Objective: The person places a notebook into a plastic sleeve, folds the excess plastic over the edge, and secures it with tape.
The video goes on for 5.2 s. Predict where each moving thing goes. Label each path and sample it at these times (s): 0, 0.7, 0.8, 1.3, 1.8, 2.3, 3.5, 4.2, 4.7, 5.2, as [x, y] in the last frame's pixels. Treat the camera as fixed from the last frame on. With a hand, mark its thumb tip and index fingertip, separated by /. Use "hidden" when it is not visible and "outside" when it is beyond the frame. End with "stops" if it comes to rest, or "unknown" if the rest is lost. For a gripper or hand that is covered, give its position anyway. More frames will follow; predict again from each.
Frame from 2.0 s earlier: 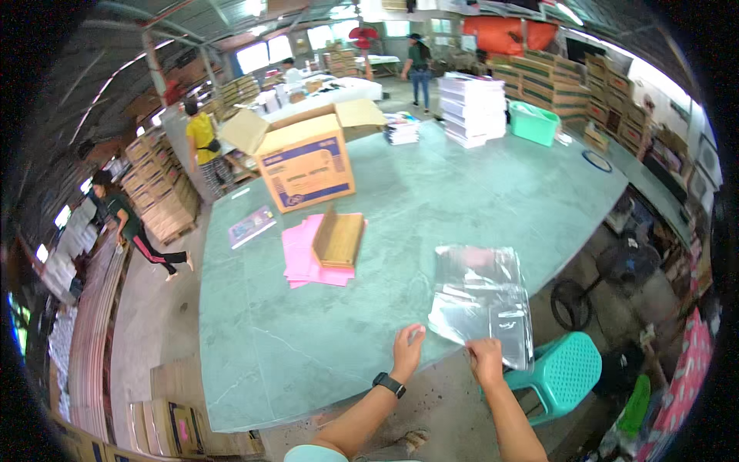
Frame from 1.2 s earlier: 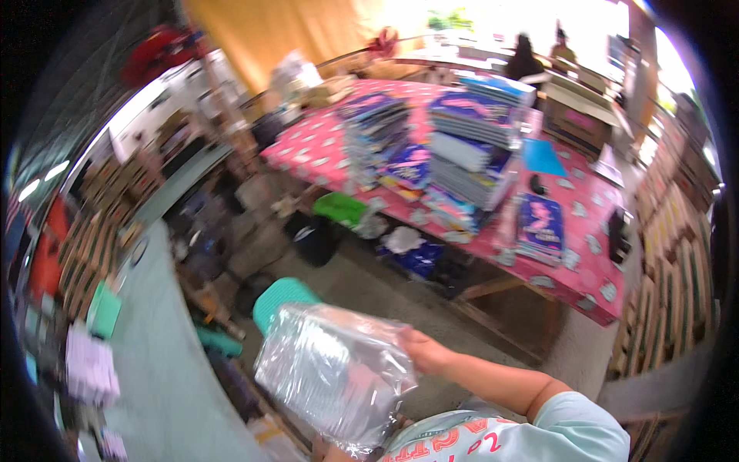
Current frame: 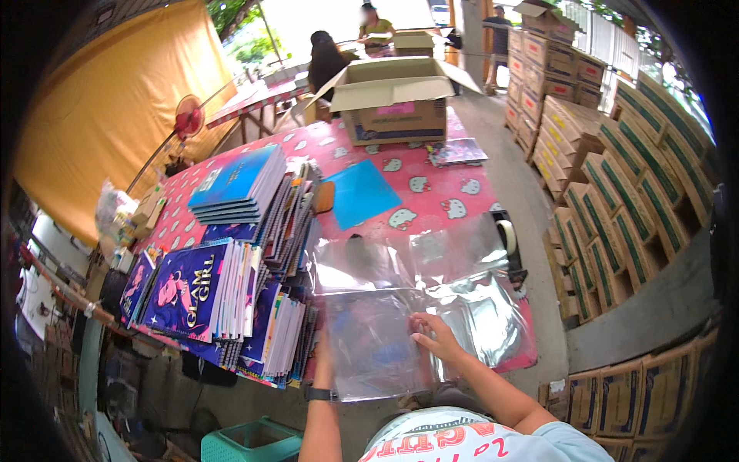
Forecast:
bundle of spiral notebooks with blue-pink cover: [372, 344] [376, 351] [377, 349] [377, 346] [240, 432] [402, 373] [418, 306] stops
left hand: [326, 330]/[332, 327] [349, 339]/[356, 336] [349, 339]/[357, 336] [351, 348]/[359, 343] outside/[209, 434] [350, 402]/[330, 358] [408, 304]/[397, 288] [405, 297]/[395, 303] [447, 277]/[425, 260] [383, 255]/[352, 244]
right hand: [415, 337]/[416, 317] [423, 335]/[429, 312] [422, 335]/[428, 312] [422, 330]/[425, 310] [388, 335]/[394, 307] [469, 328]/[421, 358] [443, 309]/[451, 295] [487, 321]/[493, 316] [485, 352]/[488, 333] [408, 369]/[402, 357]

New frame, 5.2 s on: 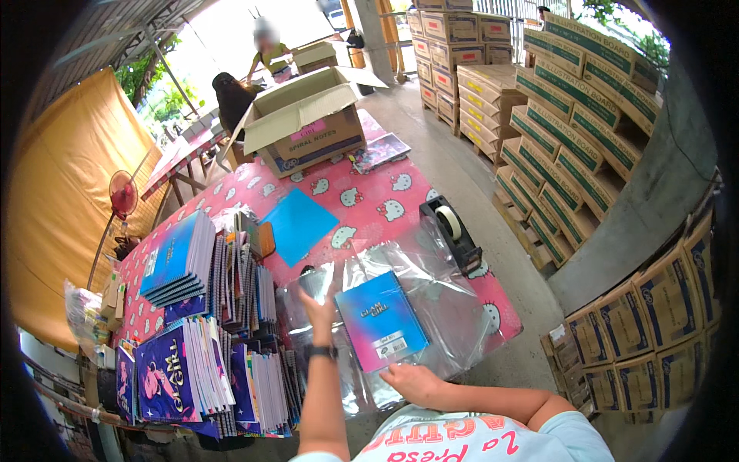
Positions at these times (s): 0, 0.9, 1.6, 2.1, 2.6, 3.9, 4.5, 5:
bundle of spiral notebooks with blue-pink cover: [380, 321] [380, 327] [372, 329] [367, 329] [363, 331] [399, 322] stops
clear plastic wrapping sleeve: [381, 318] [389, 327] [389, 329] [392, 329] [390, 326] [390, 297] [382, 302] [387, 316]
left hand: [332, 284]/[300, 283] [350, 326]/[351, 322] [351, 333]/[361, 334] [360, 335]/[359, 330] [352, 331]/[353, 326] [328, 343]/[319, 331] [333, 304]/[319, 296] [311, 261]/[306, 260]
right hand: [395, 383]/[385, 373] [418, 315]/[420, 303] [408, 337]/[418, 305] [403, 341]/[408, 299] [398, 328]/[406, 293] [402, 336]/[394, 320] [365, 320]/[372, 322] [374, 319]/[378, 323]

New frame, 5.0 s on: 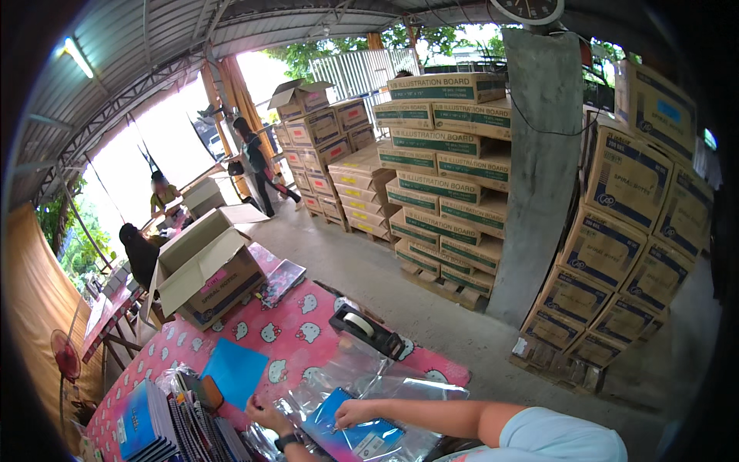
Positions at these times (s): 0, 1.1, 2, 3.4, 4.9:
bundle of spiral notebooks with blue-pink cover: [353, 427] [316, 426] [326, 433] [329, 446] outside
clear plastic wrapping sleeve: [346, 420] [355, 433] [355, 426] [357, 425] [335, 446]
left hand: [258, 398]/[253, 398] [360, 446]/[341, 428] [369, 434]/[344, 413] [352, 449]/[331, 439] outside
right hand: [335, 428]/[342, 430] [375, 449]/[333, 418] [386, 329]/[387, 319] [391, 420]/[384, 398] [388, 444]/[361, 439]

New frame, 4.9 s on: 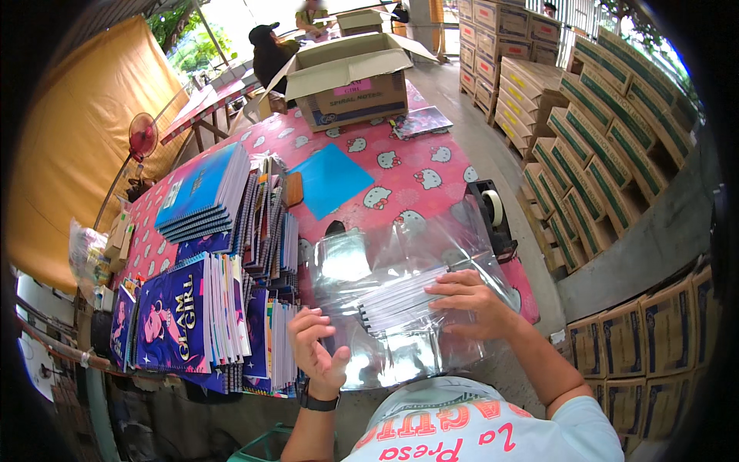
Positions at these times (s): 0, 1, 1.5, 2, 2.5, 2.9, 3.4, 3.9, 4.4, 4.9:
bundle of spiral notebooks with blue-pink cover: [404, 303] [414, 311] [419, 309] [409, 309] [421, 311] [411, 303] [415, 305] [410, 310] stops
clear plastic wrapping sleeve: [404, 300] [415, 309] [419, 306] [409, 306] [421, 307] [411, 285] [415, 303] [410, 310] stops
left hand: [373, 354]/[355, 322] [406, 373]/[422, 318] [408, 371]/[426, 316] [408, 369]/[428, 315] [414, 340]/[421, 315] [388, 269]/[391, 266] [397, 335]/[402, 288] [402, 337]/[403, 329] [403, 338]/[373, 290] [378, 331]/[363, 299]
right hand: [451, 330]/[437, 308] [496, 247]/[486, 231] [508, 260]/[509, 264] [411, 313]/[427, 294] [442, 323]/[439, 311] [422, 268]/[418, 251] [442, 329]/[417, 287] [439, 328]/[437, 322] [434, 332]/[439, 321] [433, 324]/[438, 313]

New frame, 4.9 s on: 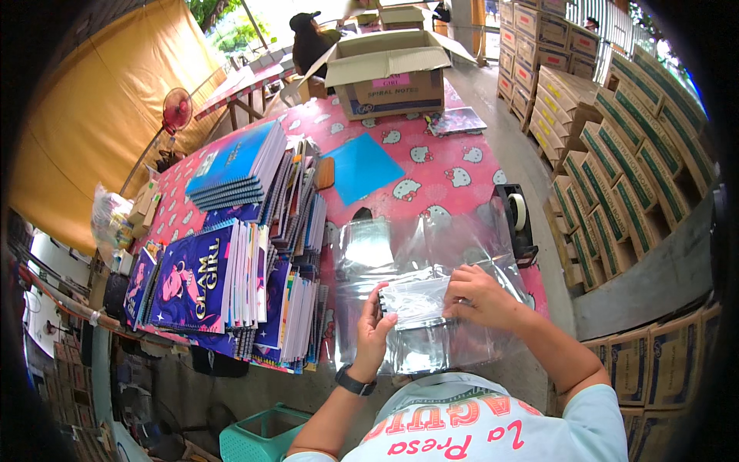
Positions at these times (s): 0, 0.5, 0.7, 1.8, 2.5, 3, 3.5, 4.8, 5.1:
bundle of spiral notebooks with blue-pink cover: [420, 301] [420, 299] [422, 295] [435, 293] [434, 289] [435, 291] [433, 285] [438, 294] [438, 294]
clear plastic wrapping sleeve: [420, 301] [420, 299] [422, 295] [436, 288] [434, 286] [434, 287] [434, 283] [438, 291] [440, 274]
strip of clear tape: hidden hidden hidden [530, 249] [489, 258] [428, 272] hidden hidden hidden
left hand: [391, 316]/[381, 283] [392, 319]/[376, 280] [420, 318]/[414, 285] [413, 280]/[414, 279] [416, 280]/[415, 279] [420, 279]/[415, 266] [443, 311]/[439, 252] [417, 323]/[401, 275] [393, 264]/[393, 246]
right hand: [445, 316]/[452, 305] [446, 316]/[454, 308] [444, 312]/[449, 301] [532, 239]/[534, 240] [507, 244]/[508, 251] [430, 278]/[443, 262] [485, 281]/[485, 279] [465, 319]/[465, 270] [482, 262]/[478, 225]

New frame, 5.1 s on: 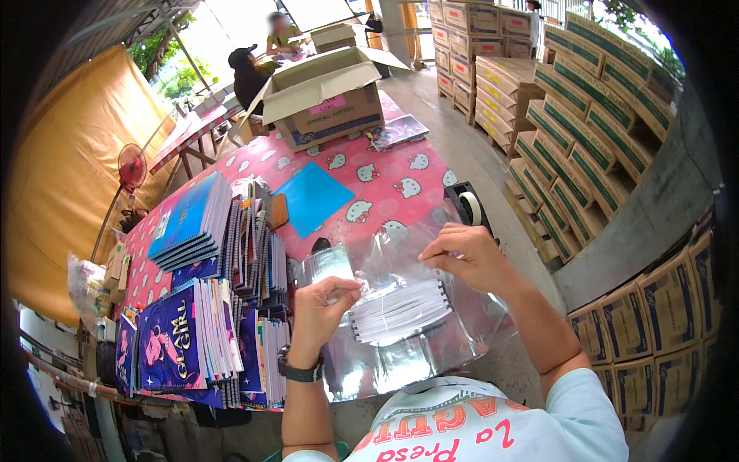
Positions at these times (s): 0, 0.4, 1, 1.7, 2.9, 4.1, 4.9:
bundle of spiral notebooks with blue-pink cover: [400, 313] [398, 317] [414, 305] [394, 306] [397, 309] stops
clear plastic wrapping sleeve: [397, 293] [393, 299] [414, 300] [393, 292] [396, 306] [393, 302] [393, 308]
left hand: [349, 293]/[348, 275] [340, 280]/[337, 278] [382, 308]/[380, 286] [367, 275]/[371, 273] [353, 324]/[359, 299] [414, 280]/[391, 253] [382, 344]/[373, 337]
right hand: [435, 273]/[424, 238] [443, 295]/[436, 284] [450, 303]/[439, 277] [424, 302]/[416, 276] [426, 320]/[426, 270] [460, 312]/[464, 280] [432, 334]/[413, 307]

